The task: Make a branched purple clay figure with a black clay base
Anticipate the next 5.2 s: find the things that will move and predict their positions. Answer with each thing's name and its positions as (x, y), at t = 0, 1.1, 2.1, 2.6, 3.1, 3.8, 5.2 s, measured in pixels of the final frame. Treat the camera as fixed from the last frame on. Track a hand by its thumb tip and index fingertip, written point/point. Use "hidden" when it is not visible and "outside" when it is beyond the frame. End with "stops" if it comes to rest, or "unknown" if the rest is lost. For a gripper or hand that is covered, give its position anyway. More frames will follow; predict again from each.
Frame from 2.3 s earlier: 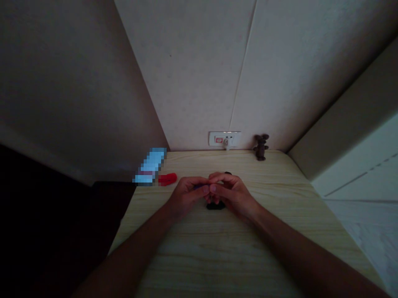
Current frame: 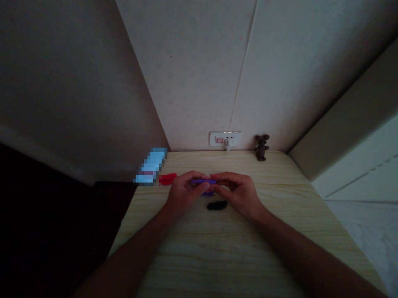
small purple clay strip: (204, 181) (202, 181) (206, 181) (206, 181) (209, 181) (210, 196) (185, 174)
large purple clay lump: (209, 193) (209, 193) (209, 193) (209, 193) (209, 193) (209, 193) (201, 192)
left hand: (212, 183)/(207, 179) (211, 184)/(209, 179) (209, 183)/(209, 179) (210, 184)/(209, 179) (210, 182)/(208, 182) (211, 190)/(213, 194) (187, 166)/(190, 169)
right hand: (209, 189)/(209, 178) (210, 187)/(210, 180) (210, 188)/(209, 179) (210, 188)/(210, 180) (210, 187)/(209, 182) (180, 160)/(167, 150) (199, 189)/(196, 184)

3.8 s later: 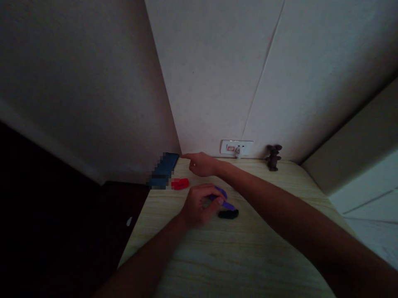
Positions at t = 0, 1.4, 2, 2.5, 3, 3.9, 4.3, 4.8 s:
small purple clay strip: (224, 204) (199, 180) stops
large purple clay lump: (221, 193) (215, 198) (208, 184) (209, 187) stops
left hand: (225, 198)/(226, 202) (201, 173)/(203, 175) (216, 182)/(206, 183) (214, 184)/(207, 185) (213, 180)/(201, 183) (216, 184)/(200, 185) stops
right hand: (193, 166)/(181, 156) (211, 196)/(207, 191) (217, 183)/(217, 178) (214, 191)/(218, 184) (220, 180)/(219, 180) (218, 182)/(216, 180) (219, 184)/(215, 185) (219, 182)/(218, 183)

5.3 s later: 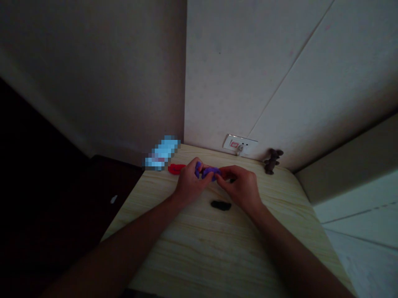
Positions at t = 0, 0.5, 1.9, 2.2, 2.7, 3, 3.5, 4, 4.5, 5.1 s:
small purple clay strip: (198, 170) (198, 170) (218, 168) (217, 169) (216, 169) (217, 170) (215, 166) (218, 168) (219, 167) (222, 172)
large purple clay lump: (211, 173) (212, 175) (213, 185) stops
left hand: (212, 173)/(200, 173) (212, 173)/(201, 172) (218, 168)/(217, 163) (220, 172)/(220, 168) (220, 171)/(218, 168) (219, 171)/(220, 170) (218, 168)/(215, 165) (219, 170)/(215, 168) (220, 171)/(220, 162) (222, 175)/(222, 170)
right hand: (217, 175)/(217, 173) (220, 175)/(219, 177) (220, 166)/(222, 169) (218, 169)/(220, 172) (217, 169)/(219, 173) (218, 167)/(219, 175) (217, 174)/(211, 172) (216, 172)/(211, 176) (218, 171)/(218, 175) (220, 174)/(219, 174)

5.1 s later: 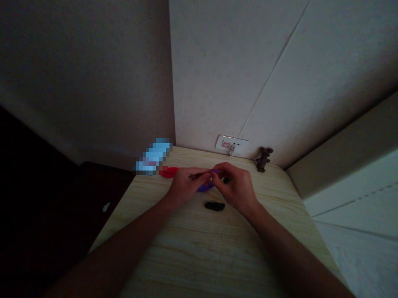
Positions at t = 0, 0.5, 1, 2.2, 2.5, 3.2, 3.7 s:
small purple clay strip: (214, 172) (210, 170) (209, 173) (210, 171) (211, 175) (205, 174) (200, 174)
left hand: (213, 175)/(214, 171) (213, 174)/(213, 170) (211, 174)/(208, 173) (210, 172)/(210, 163) (213, 173)/(211, 164) (216, 178)/(210, 168) (210, 176)/(209, 172)

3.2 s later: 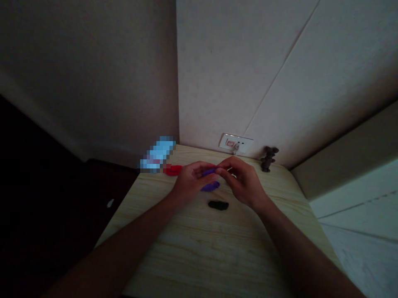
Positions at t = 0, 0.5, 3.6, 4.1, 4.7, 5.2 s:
small purple clay strip: (209, 172) (205, 172) hidden hidden (224, 142) (259, 138)
left hand: (220, 176)/(214, 167) (215, 174)/(213, 171) (250, 110)/(257, 109) unknown

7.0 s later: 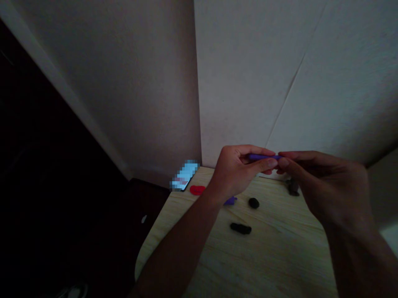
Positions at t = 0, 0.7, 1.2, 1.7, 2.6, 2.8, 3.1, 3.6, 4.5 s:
left hand: (290, 158)/(278, 155) (289, 153)/(281, 155) (288, 163)/(278, 159) (282, 160)/(273, 158) (285, 156)/(271, 159) (281, 158)/(271, 159) (282, 157)/(271, 160) (281, 159)/(271, 160) (277, 160)/(269, 157)
right hand: (275, 159)/(279, 154) (278, 157)/(280, 152) (272, 161)/(278, 154) (269, 162)/(273, 155) (269, 164)/(275, 158) (269, 161)/(274, 158) (268, 161)/(269, 161) (266, 164)/(271, 156) (273, 160)/(276, 154)

